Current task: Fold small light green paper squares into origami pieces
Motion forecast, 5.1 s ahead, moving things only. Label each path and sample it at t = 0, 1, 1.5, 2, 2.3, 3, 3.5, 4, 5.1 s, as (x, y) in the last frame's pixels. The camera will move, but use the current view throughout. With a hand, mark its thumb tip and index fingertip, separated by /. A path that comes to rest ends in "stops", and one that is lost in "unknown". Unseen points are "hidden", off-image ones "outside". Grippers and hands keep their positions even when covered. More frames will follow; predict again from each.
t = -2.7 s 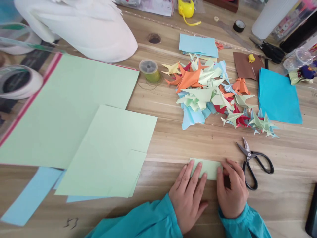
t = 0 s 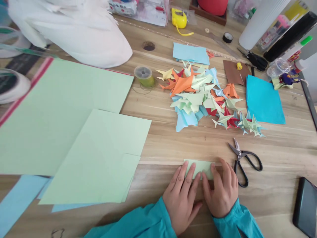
small light green folded paper: (199, 169) (199, 166) (205, 164) (204, 164) (204, 164) (199, 161) (196, 162) (201, 168) (201, 168)
left hand: (200, 199)/(200, 173) (189, 195)/(194, 169) (197, 180)/(201, 165) (199, 188)/(201, 165) (199, 172)/(200, 164) (200, 172)/(197, 166) (188, 169)/(189, 164) (199, 176)/(200, 170) (197, 175)/(199, 170)
right hand: (205, 175)/(210, 167) (206, 170)/(211, 164) (205, 168)/(211, 165) (217, 173)/(213, 162) (214, 173)/(212, 162) (203, 173)/(198, 170) (220, 167)/(215, 163) (207, 173)/(201, 169) (208, 171)/(202, 170)

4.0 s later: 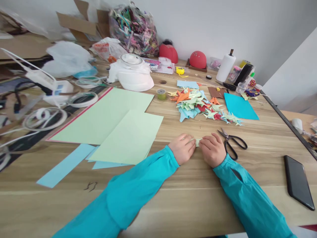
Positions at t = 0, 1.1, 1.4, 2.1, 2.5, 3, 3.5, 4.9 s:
small light green folded paper: (198, 142) (197, 140) (197, 141) (196, 138) (197, 141) (194, 139) (197, 142) (196, 153)
left hand: (196, 146)/(197, 144) (194, 142)/(196, 141) (196, 144)/(197, 145) (192, 142)/(194, 142) (195, 145)/(197, 145) (185, 138)/(188, 138) (195, 145)/(196, 145) (197, 145)/(196, 142)
right hand: (202, 146)/(198, 146) (203, 144)/(198, 143) (200, 146)/(194, 147) (203, 145)/(199, 142) (201, 145)/(196, 146) (205, 142)/(201, 143) (202, 145)/(198, 145) (203, 145)/(202, 142)

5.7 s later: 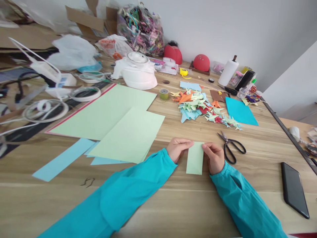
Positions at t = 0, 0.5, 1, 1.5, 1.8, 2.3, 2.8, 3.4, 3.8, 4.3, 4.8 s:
small light green folded paper: (195, 158) (197, 152) (199, 147) (198, 138) (200, 139) (198, 142) (199, 148) (199, 151) (202, 146) (198, 150) (197, 153)
left hand: (196, 142)/(196, 145) (201, 152)/(199, 146) (193, 143)/(197, 135) (197, 141)/(197, 146) (198, 143)/(199, 147) (196, 145)/(197, 140) (197, 145)/(196, 143) (194, 145)/(197, 142) (198, 148)/(197, 143) (198, 146)/(197, 146) (199, 150)/(198, 149)
right hand: (203, 146)/(202, 148) (206, 142)/(204, 146) (204, 144)/(205, 146) (206, 144)/(204, 141) (204, 144)/(203, 145) (206, 143)/(206, 136) (201, 146)/(200, 144) (202, 147)/(202, 144) (203, 147)/(200, 146) stops

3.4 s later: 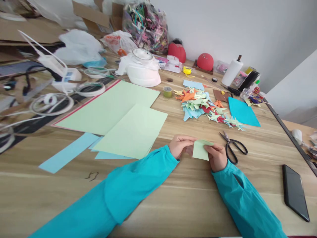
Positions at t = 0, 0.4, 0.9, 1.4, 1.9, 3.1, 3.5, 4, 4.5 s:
left hand: (197, 143)/(199, 140) (201, 147)/(200, 142) (201, 145)/(199, 145) (201, 149)/(200, 148) (200, 146)/(198, 145) (201, 146)/(199, 147) (200, 145)/(199, 144) (200, 146)/(201, 146) (200, 146)/(201, 147)

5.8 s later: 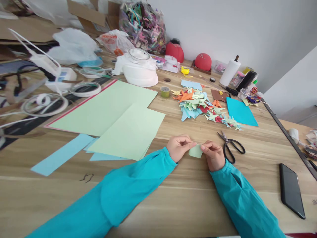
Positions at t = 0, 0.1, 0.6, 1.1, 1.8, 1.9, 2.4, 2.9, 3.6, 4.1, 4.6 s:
small light green folded paper: (196, 151) (196, 151) (197, 153) (197, 152) (200, 148) (199, 148) (198, 150) (199, 149) (197, 163) (200, 158) (200, 155)
left hand: (198, 144)/(194, 148) (198, 143)/(194, 147) (200, 147)/(188, 154) (200, 148)/(187, 156) (199, 146)/(189, 156) (198, 144)/(190, 154) (198, 143)/(192, 152) (198, 143)/(195, 151) (198, 154)/(194, 161) (195, 153)/(190, 160) (200, 150)/(196, 153)
right hand: (201, 147)/(203, 149) (201, 147)/(204, 149) (202, 147)/(204, 149) (203, 146)/(206, 149) (206, 143)/(209, 146) (205, 144)/(208, 147) (204, 144)/(208, 147) (207, 143)/(207, 147) (196, 149)/(198, 154) (201, 144)/(203, 150) (203, 143)/(204, 148)

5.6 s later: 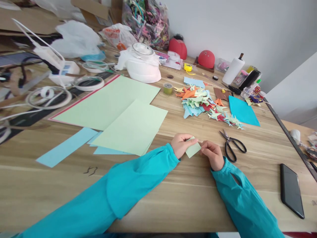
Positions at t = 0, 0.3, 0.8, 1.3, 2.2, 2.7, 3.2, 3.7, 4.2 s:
small light green folded paper: (193, 148) (193, 148) (193, 145) (198, 157) (201, 153) (204, 149) (206, 148) (200, 154) (199, 155)
left hand: (200, 140)/(195, 147) (200, 140)/(195, 146) (199, 137)/(195, 143) (199, 146)/(196, 153) (199, 146)/(196, 153) (198, 147)/(196, 152) (194, 149)/(193, 154) (201, 146)/(196, 152) (200, 146)/(198, 151)
right hand: (201, 148)/(203, 153) (201, 148)/(202, 152) (200, 145)/(201, 149) (199, 147)/(200, 151) (203, 143)/(203, 147) (208, 139)/(207, 143) (209, 139)/(209, 143) (202, 144)/(201, 148) (201, 145)/(201, 149)

